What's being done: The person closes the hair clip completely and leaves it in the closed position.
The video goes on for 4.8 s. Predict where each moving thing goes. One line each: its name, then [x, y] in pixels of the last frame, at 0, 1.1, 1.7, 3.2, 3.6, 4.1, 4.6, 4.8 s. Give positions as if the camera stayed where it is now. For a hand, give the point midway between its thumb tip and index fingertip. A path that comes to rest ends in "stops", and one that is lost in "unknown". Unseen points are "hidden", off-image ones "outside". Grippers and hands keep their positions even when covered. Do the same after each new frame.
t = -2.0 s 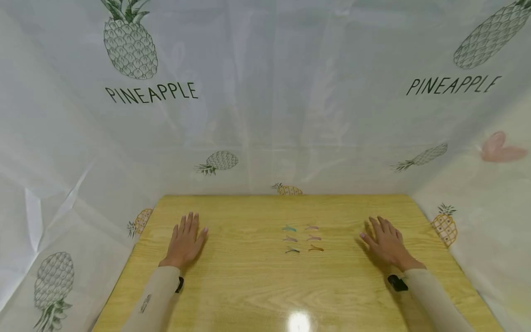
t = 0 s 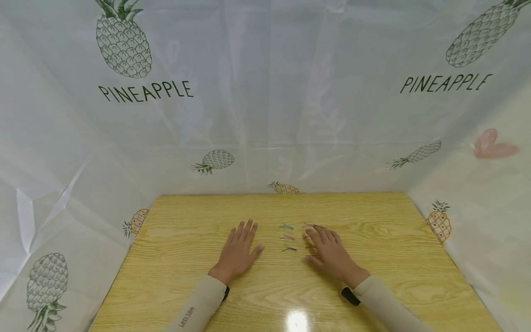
blue snap hair clip: [290, 248] [290, 248] [288, 248] [279, 255] [275, 260] [275, 267] [274, 269] [275, 272]
left hand: [260, 238] [283, 256] [286, 256] [275, 260] [272, 266] [270, 273] [270, 277] [270, 279]
right hand: [308, 247] [298, 255] [296, 254] [283, 261] [279, 266] [278, 275] [278, 280] [278, 281]

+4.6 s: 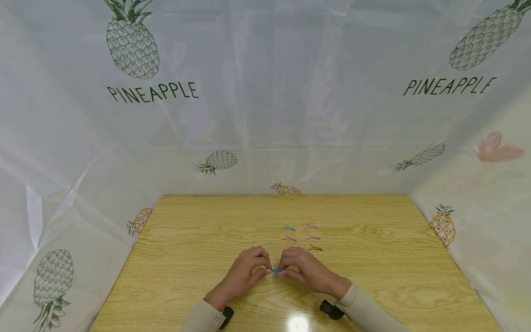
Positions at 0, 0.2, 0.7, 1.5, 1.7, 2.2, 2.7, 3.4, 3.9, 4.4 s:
blue snap hair clip: [276, 270] [277, 272] [276, 273] [274, 269] [272, 266] [267, 260] [261, 258] [247, 246] [241, 240] [241, 236]
left hand: [272, 278] [272, 280] [272, 281] [268, 275] [267, 273] [265, 265] [255, 265] [241, 253] [237, 245] [238, 241]
right hand: [280, 281] [280, 282] [281, 284] [275, 277] [274, 274] [271, 267] [264, 264] [249, 252] [244, 243] [243, 239]

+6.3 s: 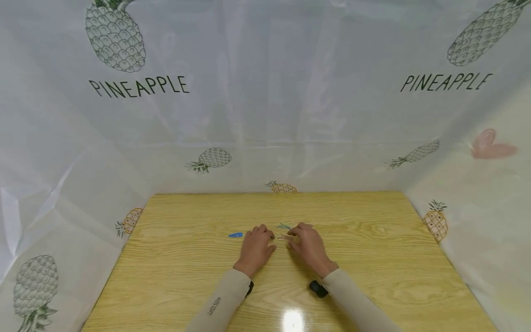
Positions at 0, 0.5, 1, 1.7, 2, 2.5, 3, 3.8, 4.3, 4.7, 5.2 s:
pink snap hair clip: [283, 237] [283, 237] [285, 239] [278, 245] [275, 248] [271, 254] [269, 259] [269, 262] [269, 264] [269, 262] [264, 261]
left hand: [277, 247] [281, 243] [282, 246] [276, 250] [272, 253] [267, 260] [266, 265] [265, 269] [266, 271] [265, 270] [260, 269]
right hand: [290, 243] [293, 243] [293, 243] [285, 251] [280, 254] [276, 259] [274, 265] [273, 269] [273, 270] [272, 268] [267, 267]

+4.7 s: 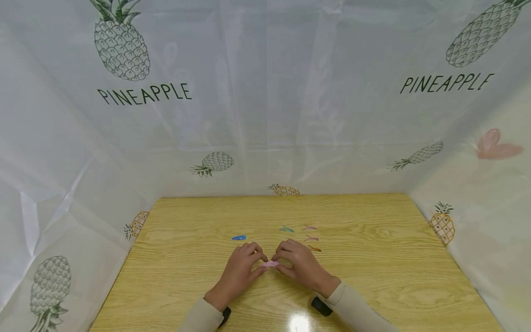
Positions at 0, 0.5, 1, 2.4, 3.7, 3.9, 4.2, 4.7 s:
pink snap hair clip: [271, 264] [266, 263] [253, 261] [238, 247] hidden hidden [239, 246] [239, 246]
left hand: [267, 272] [263, 271] [249, 269] [235, 252] [259, 244] [267, 242] [274, 237] [279, 235]
right hand: [274, 270] [269, 270] [257, 266] [241, 251] [268, 239] [276, 235] [285, 231] [292, 231]

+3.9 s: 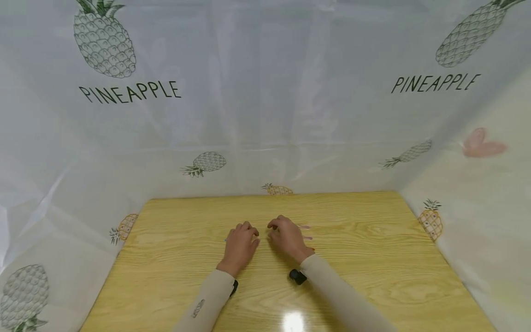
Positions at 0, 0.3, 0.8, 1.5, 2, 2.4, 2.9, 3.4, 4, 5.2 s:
teal snap hair clip: [280, 228] [280, 228] [280, 228] [280, 229] [278, 232] [273, 236] [270, 242] [269, 244] [267, 248] [268, 257]
left hand: [260, 242] [267, 237] [272, 235] [277, 235] [275, 239] [271, 238] [266, 246] [264, 251] [262, 255] [263, 263]
right hand: [269, 235] [277, 230] [285, 230] [287, 232] [286, 236] [281, 240] [276, 245] [273, 247] [272, 253] [272, 264]

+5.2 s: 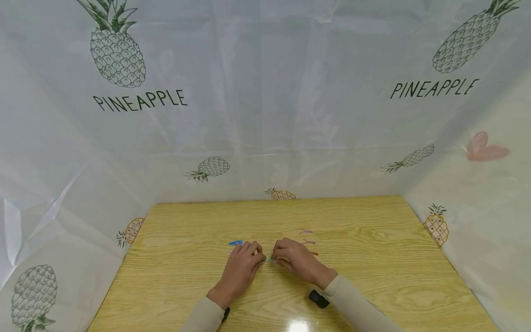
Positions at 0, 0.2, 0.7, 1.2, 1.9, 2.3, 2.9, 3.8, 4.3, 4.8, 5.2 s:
teal snap hair clip: [270, 260] [270, 263] [271, 265] [269, 265] [260, 268] [252, 265] [238, 262] stops
left hand: [265, 266] [265, 268] [266, 270] [263, 273] [257, 276] [246, 274] [233, 270] [231, 267] [250, 267] [276, 267] [291, 265]
right hand: [275, 267] [275, 269] [275, 271] [273, 272] [263, 272] [256, 270] [242, 267] [238, 265] [258, 260] [284, 255] [303, 253]

